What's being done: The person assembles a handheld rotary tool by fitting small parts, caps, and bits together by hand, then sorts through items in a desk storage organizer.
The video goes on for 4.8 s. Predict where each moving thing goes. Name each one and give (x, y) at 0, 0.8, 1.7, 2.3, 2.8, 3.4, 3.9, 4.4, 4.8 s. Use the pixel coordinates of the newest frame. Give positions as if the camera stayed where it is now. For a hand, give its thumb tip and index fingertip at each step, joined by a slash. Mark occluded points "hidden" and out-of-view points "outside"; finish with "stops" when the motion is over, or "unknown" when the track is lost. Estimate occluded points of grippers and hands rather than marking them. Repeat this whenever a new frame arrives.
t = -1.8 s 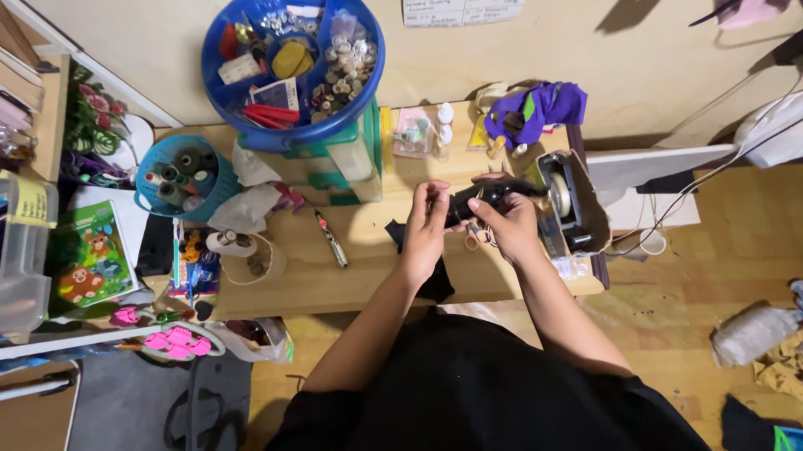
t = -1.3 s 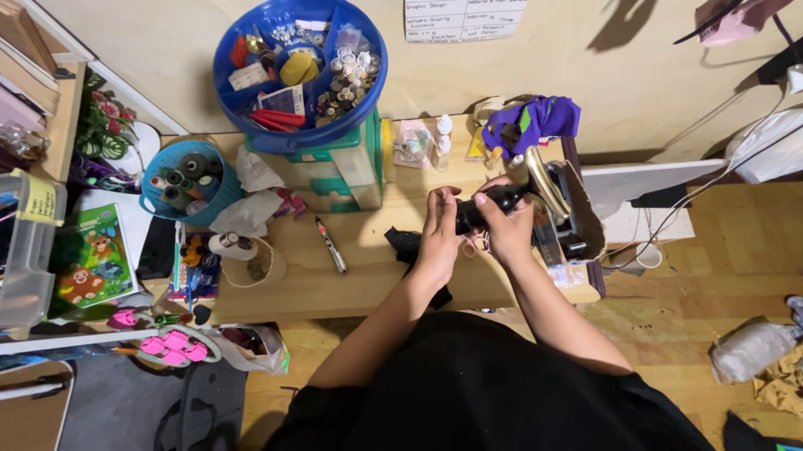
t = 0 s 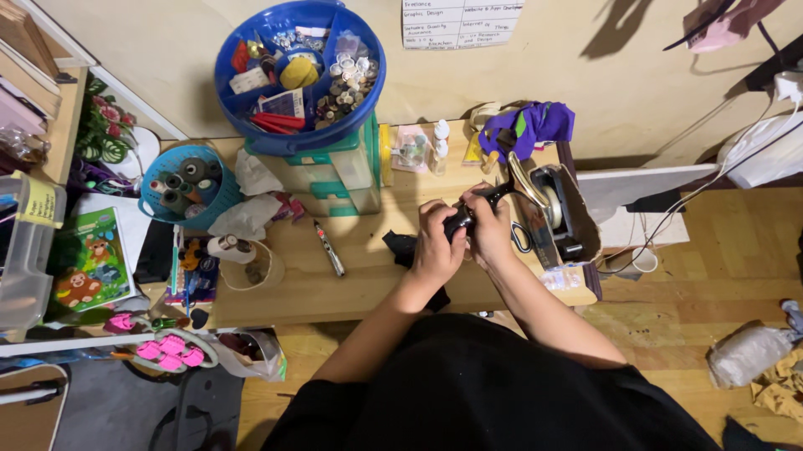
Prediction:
black handle with flared gold-edged head: (492, 198) (336, 226) (229, 274) (246, 284) (262, 263) stops
small black cap piece: (457, 222) (316, 254) hidden hidden hidden hidden hidden hidden hidden
silver pen-shaped rotary tool: (329, 249) (329, 249) (329, 249) (329, 249) (329, 249) (325, 244) (323, 235) (217, 157) (206, 140)
cream cup holding a white plug: (248, 264) (248, 264) (233, 278) (240, 282) (244, 269) stops
left hand: (462, 228)/(448, 208) (334, 253)/(309, 226) (222, 299)/(216, 278) (219, 291)/(217, 278) (234, 285)/(222, 276) (349, 244)/(329, 238) (318, 225)/(290, 218) (215, 134)/(182, 115) (207, 125)/(186, 105)
right hand: (468, 196)/(469, 197) (328, 246)/(315, 215) (244, 283)/(216, 273) (254, 285)/(242, 280) (344, 243)/(339, 229) (413, 219)/(410, 216) (408, 175)/(403, 171) (297, 85)/(292, 74) (246, 96)/(246, 81)

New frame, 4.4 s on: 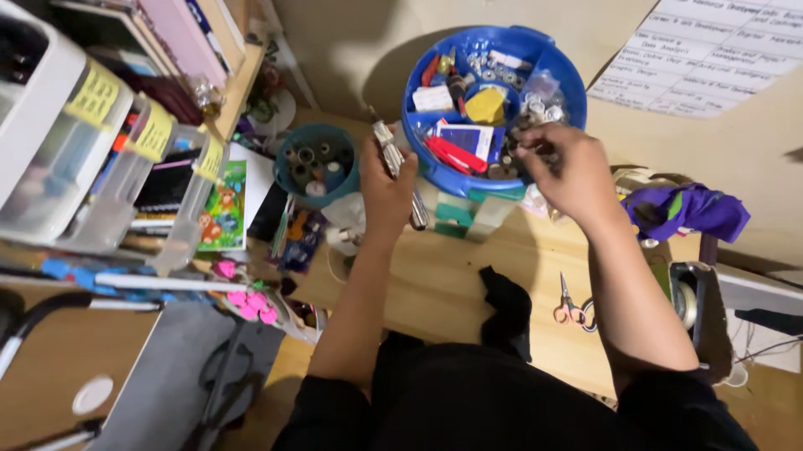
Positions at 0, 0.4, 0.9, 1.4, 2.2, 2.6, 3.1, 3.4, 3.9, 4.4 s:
silver pen-shaped rotary tool: (399, 173) (382, 140) (302, 171) (166, 233) (40, 283) (45, 277) (55, 271) (53, 269) (46, 269) outside
small purple gadget: hidden hidden hidden (47, 200) (47, 200) (47, 200) (47, 200) (47, 200) (47, 200) outside
left hand: (413, 155)/(393, 127) (398, 134)/(386, 106) (313, 159)/(296, 141) (177, 218)/(144, 202) (40, 265)/outside (45, 260)/outside (53, 257)/(11, 258) (52, 255)/(11, 256) (46, 255)/(4, 256) outside
right hand: (526, 148)/(528, 136) (470, 139)/(477, 124) (323, 132)/(321, 119) (148, 122)/(131, 109) outside outside outside outside outside outside

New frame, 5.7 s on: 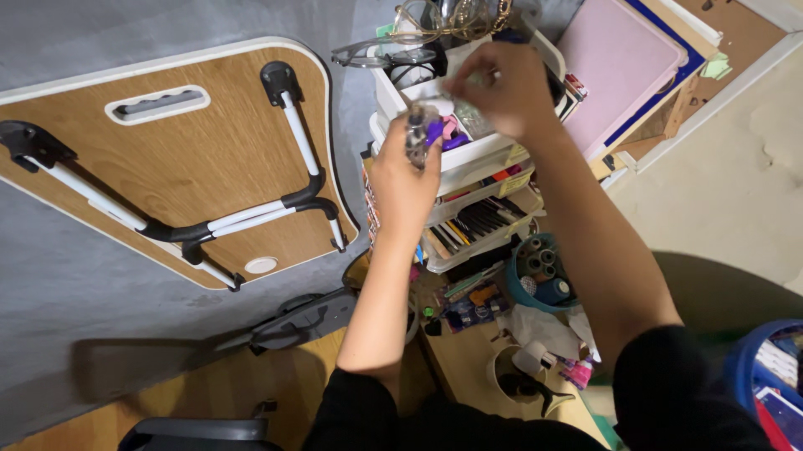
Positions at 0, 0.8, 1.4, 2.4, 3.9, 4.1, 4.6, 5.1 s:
silver pen-shaped rotary tool: (417, 140) (491, 325) (456, 382) (475, 342) (546, 382) (550, 384) (551, 392) (569, 384)
small tool bit: hidden hidden hidden (510, 355) (609, 388) (612, 391) (620, 397) (633, 387)
left hand: (436, 142)/(415, 113) (533, 330)/(529, 322) (504, 413)/(504, 413) (507, 359)/(509, 351) (576, 387)/(580, 374) (580, 389)/(581, 379) (581, 402)/(577, 393) (595, 395)/(589, 381)
right hand: (448, 101)/(462, 92) (553, 324)/(547, 324) outside (509, 378)/(517, 383) (602, 393)/(615, 381) (605, 395)/(611, 383) (613, 396)/(613, 390) (637, 398)/(637, 383)

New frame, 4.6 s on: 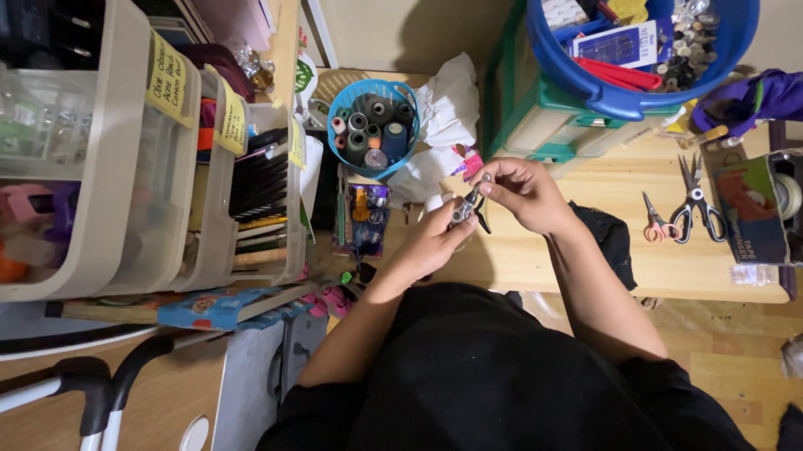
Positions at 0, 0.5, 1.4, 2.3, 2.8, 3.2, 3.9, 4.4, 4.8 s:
silver pen-shaped rotary tool: (464, 209) (464, 190) (474, 191) (435, 187) (495, 225) (449, 235) (710, 153) stops
small tool bit: (486, 179) (482, 162) (492, 166) hidden hidden hidden hidden hidden hidden
cream cup holding a white plug: (450, 233) (450, 233) (450, 233) (450, 233) (450, 233) (443, 239) (459, 235) (610, 221) (689, 173)
left hand: (475, 219)/(467, 213) (474, 203)/(461, 197) (476, 206)/(468, 188) (421, 161)/(430, 168) (407, 238)/(398, 204) (421, 240)/(425, 211) (437, 239)/(440, 226) (552, 228)/(558, 203) (612, 219)/(618, 204)
right hand: (482, 186)/(477, 181) (493, 165)/(481, 154) (497, 179)/(485, 154) (474, 179)/(462, 164) (513, 217)/(509, 214) (446, 244)/(451, 221) (525, 234)/(523, 215) (615, 237)/(612, 241) (681, 195)/(674, 194)

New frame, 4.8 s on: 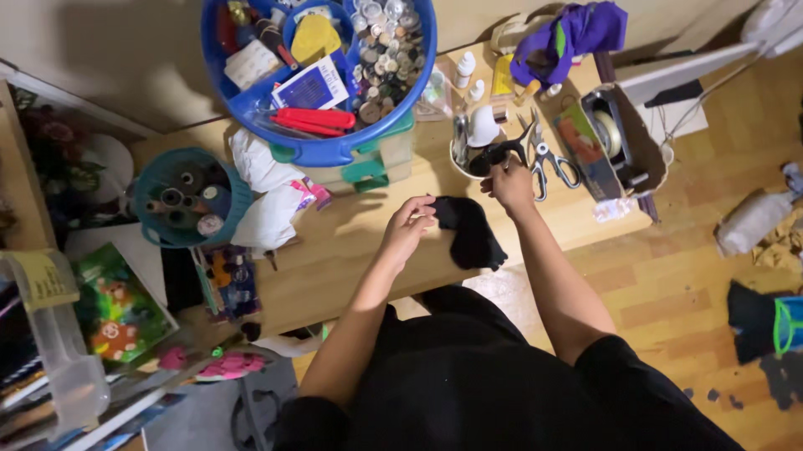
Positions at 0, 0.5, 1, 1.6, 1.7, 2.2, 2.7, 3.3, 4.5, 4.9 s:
cream cup holding a white plug: (478, 150) (478, 156) (478, 156) (478, 156) (478, 156) (478, 156) (478, 156) (478, 156) (464, 160) (521, 156)
small pink-handled scissors: (501, 193) (505, 193) (509, 192) (547, 163) (515, 181) (448, 169) (465, 167) (459, 170) hidden (563, 156)
large black-and-white scissors: (542, 150) (542, 150) (542, 150) (542, 150) (542, 150) (535, 152) (530, 168) (534, 158) (480, 154) (597, 154)
left hand: (427, 216)/(431, 198) (447, 208)/(449, 193) (498, 219)/(494, 202) (486, 194)/(477, 171) (503, 196)/(500, 166) (466, 173)/(435, 154) (473, 171)/(449, 151) (471, 179)/(449, 154) (458, 171)/(457, 160) (518, 171)/(518, 155)
right hand: (496, 165)/(492, 164) (497, 182)/(500, 174) (516, 193)/(527, 189) (567, 176)/(575, 164) (535, 188)/(532, 177) (545, 169)/(553, 154) (530, 194)/(566, 179) (586, 177)/(585, 131) (494, 184)/(481, 178) (623, 202)/(628, 192)

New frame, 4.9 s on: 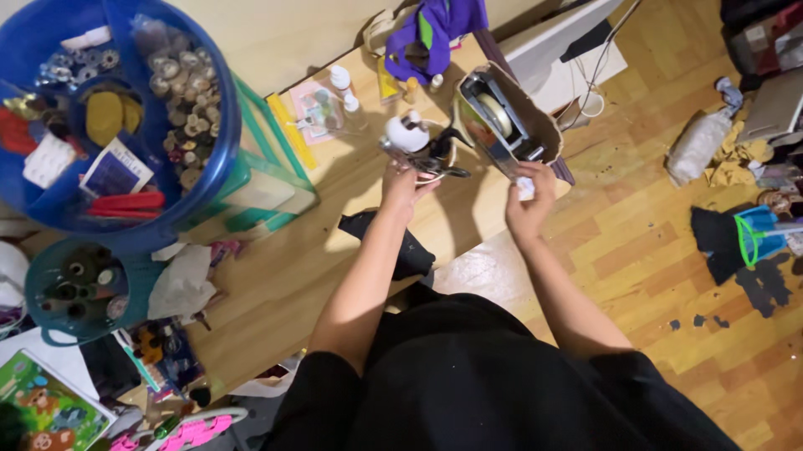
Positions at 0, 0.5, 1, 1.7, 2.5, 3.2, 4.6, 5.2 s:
cream cup holding a white plug: (419, 153) (453, 154) (468, 134) (461, 123) stops
cardboard box with tape dispenser: (506, 121) (516, 125) (522, 112) (511, 105) stops
small clear bottle with gold cap: (410, 89) (410, 89) (410, 89) (410, 89) (392, 131) hidden (374, 223) (269, 265)
black cloth: (395, 247) (395, 247) (395, 247) (395, 247) (395, 247) (324, 252) (407, 230) (331, 243)
left hand: (417, 171)/(414, 153) (439, 169)/(437, 152) (454, 147)/(452, 132) (423, 114)/(403, 94) (366, 111)/(392, 136) (318, 251)/(330, 232) (378, 228)/(369, 222) (209, 290)/(246, 262)
right hand: (513, 183)/(514, 173) (511, 175)/(563, 129) (525, 158)/(560, 151) (540, 139)/(593, 112) (493, 109)/(497, 100) (318, 256)/(294, 234) (395, 217)/(384, 225) (297, 217)/(293, 213)

